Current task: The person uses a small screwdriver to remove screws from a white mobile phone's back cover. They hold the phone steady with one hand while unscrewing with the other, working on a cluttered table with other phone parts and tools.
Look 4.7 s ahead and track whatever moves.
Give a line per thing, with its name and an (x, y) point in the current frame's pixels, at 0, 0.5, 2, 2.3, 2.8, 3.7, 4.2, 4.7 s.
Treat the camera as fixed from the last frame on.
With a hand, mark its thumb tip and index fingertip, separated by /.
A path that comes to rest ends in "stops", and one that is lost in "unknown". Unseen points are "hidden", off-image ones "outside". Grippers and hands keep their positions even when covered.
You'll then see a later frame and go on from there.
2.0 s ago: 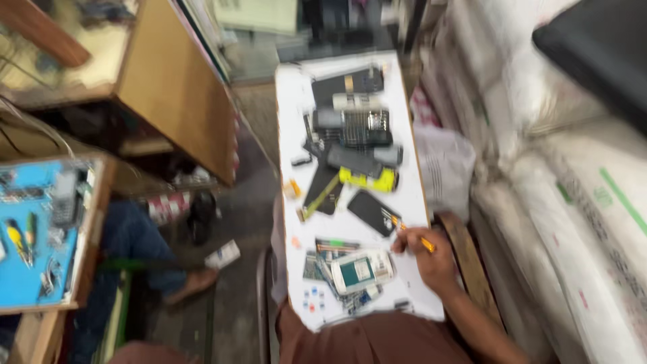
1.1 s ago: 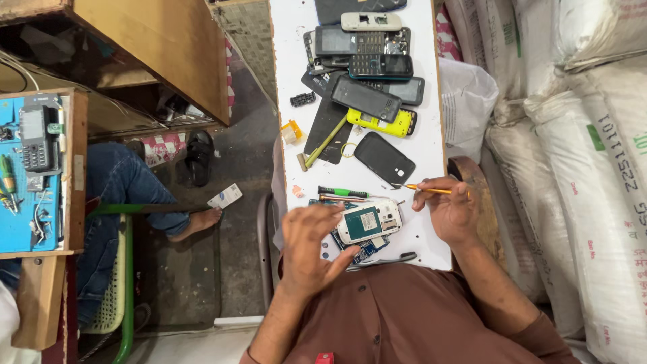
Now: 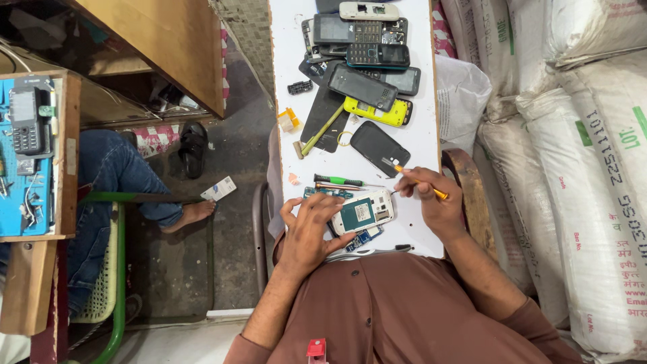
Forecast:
white smartphone with exposed back: (362, 212) (358, 196) (350, 185) (351, 186) (329, 178) (369, 200) (375, 221) (323, 204)
small orange screwdriver: (421, 182) (423, 177) (415, 173) (414, 173) (423, 170) (421, 179) (416, 187) (406, 189)
left hand: (355, 234)/(338, 206) (349, 220)/(323, 186) (318, 203)/(327, 152) (332, 202)/(323, 152) (306, 189)/(307, 166) (358, 222)/(368, 188) (382, 238)/(385, 198) (319, 196)/(337, 181)
right hand: (421, 189)/(402, 175) (394, 195)/(395, 175) (386, 186)/(389, 168) (392, 184)/(391, 169) (452, 187)/(416, 152) (401, 178)/(401, 170) (390, 186)/(392, 175) (421, 210)/(395, 174)

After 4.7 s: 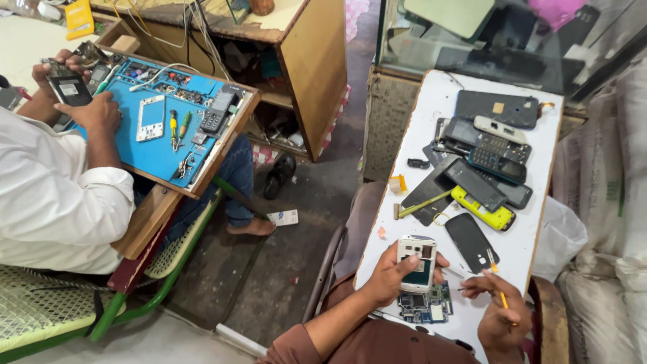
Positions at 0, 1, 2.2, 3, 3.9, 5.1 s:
white smartphone with exposed back: (417, 264) (416, 256) (415, 249) stops
small orange screwdriver: (499, 287) (496, 301) (470, 285) (473, 290) (467, 293) (466, 294)
left hand: (419, 255)/(435, 252) (405, 241)/(427, 235) (392, 229)/(428, 226) (392, 227)/(423, 219) (396, 228)/(434, 236) (395, 229)/(435, 237)
right hand: (513, 312)/(489, 270) (482, 285)/(473, 277) (453, 280)/(453, 271) (451, 282)/(454, 278) (446, 285)/(448, 278) (442, 279)/(446, 274)

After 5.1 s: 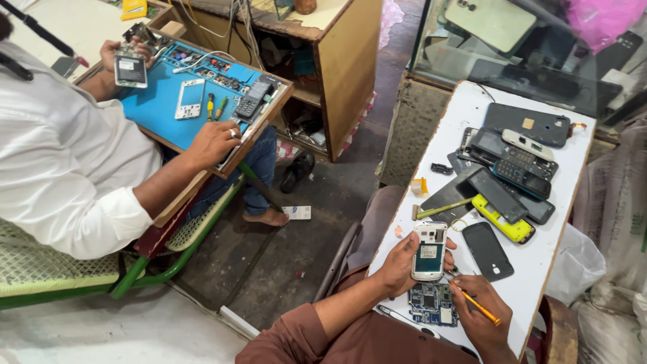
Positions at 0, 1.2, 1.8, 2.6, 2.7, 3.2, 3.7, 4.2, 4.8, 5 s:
small orange screwdriver: (475, 303) (478, 303) (476, 303) (478, 298) (478, 296) (473, 283) (467, 285) (463, 284) (477, 285) (473, 283)
right hand: (452, 286)/(457, 282) (457, 285)/(459, 282) (454, 287)/(458, 284) (455, 289)/(483, 275) (455, 289)/(484, 275) (455, 283)/(488, 272) (451, 285)/(482, 284) (451, 284)/(481, 281) (461, 285)/(500, 282) (460, 284)/(496, 281)

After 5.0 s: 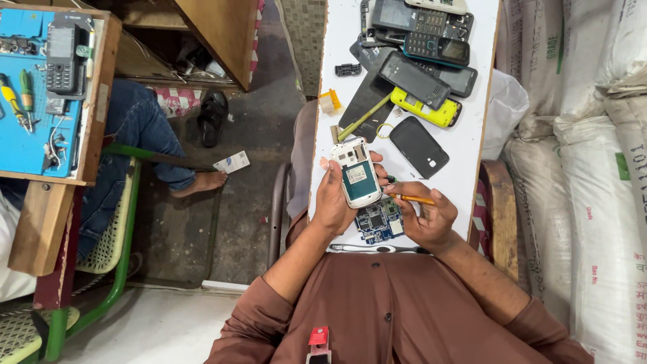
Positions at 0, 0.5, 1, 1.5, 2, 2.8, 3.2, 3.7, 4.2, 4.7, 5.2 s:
small orange screwdriver: (410, 198) (408, 202) (402, 202) (406, 205) (403, 207) (400, 205) (399, 204) (398, 203) (401, 200) stops
right hand: (399, 199)/(430, 192) (391, 201)/(421, 195) (389, 201)/(407, 199) (393, 204)/(413, 201) (394, 205)/(407, 204) (394, 208)/(410, 202) (394, 205)/(409, 199) (389, 207)/(409, 203) (390, 208)/(412, 201) (397, 203)/(415, 194) (398, 199)/(419, 188)

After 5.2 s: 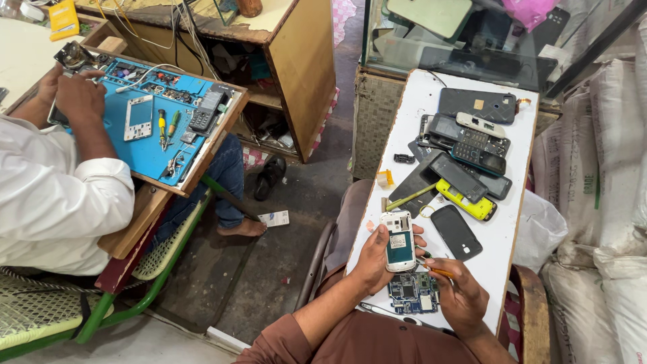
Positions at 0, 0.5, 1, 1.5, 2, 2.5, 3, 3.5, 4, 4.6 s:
right hand: (434, 275)/(457, 265) (428, 276)/(453, 266) (426, 275)/(446, 268) (427, 278)/(456, 271) (433, 279)/(459, 270) (434, 277)/(462, 266) (436, 281)/(466, 269) (424, 282)/(451, 277) (423, 282)/(446, 280) (426, 280)/(444, 280)

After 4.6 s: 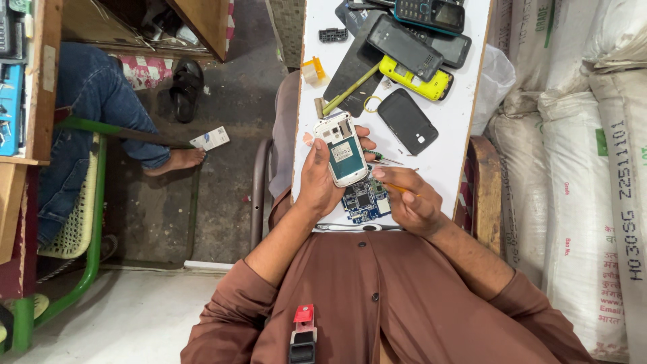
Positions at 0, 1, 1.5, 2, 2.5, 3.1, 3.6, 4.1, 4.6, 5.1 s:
white smartphone with exposed back: (342, 150) (340, 149) (340, 150) (353, 183) (364, 192) (371, 196) (365, 192) stops
small orange screwdriver: (395, 187) (390, 182) (395, 179) (428, 187) (419, 178) (423, 175) (421, 176) (410, 180) (409, 182) (414, 178)
left hand: (314, 139)/(356, 128) (313, 140)/(358, 130) (313, 142)/(358, 129) (358, 195)/(326, 133) (368, 218)/(353, 169) (374, 222)/(364, 185) (364, 213)/(358, 175) (363, 213)/(357, 180) stops
right hand: (381, 183)/(399, 188) (376, 181)/(397, 186) (385, 181)/(413, 176) (414, 196)/(458, 169) (406, 193)/(433, 155) (411, 188)/(439, 155) (407, 186)/(438, 158) (398, 191)/(421, 170) (396, 190)/(417, 173) (407, 182)/(417, 164)

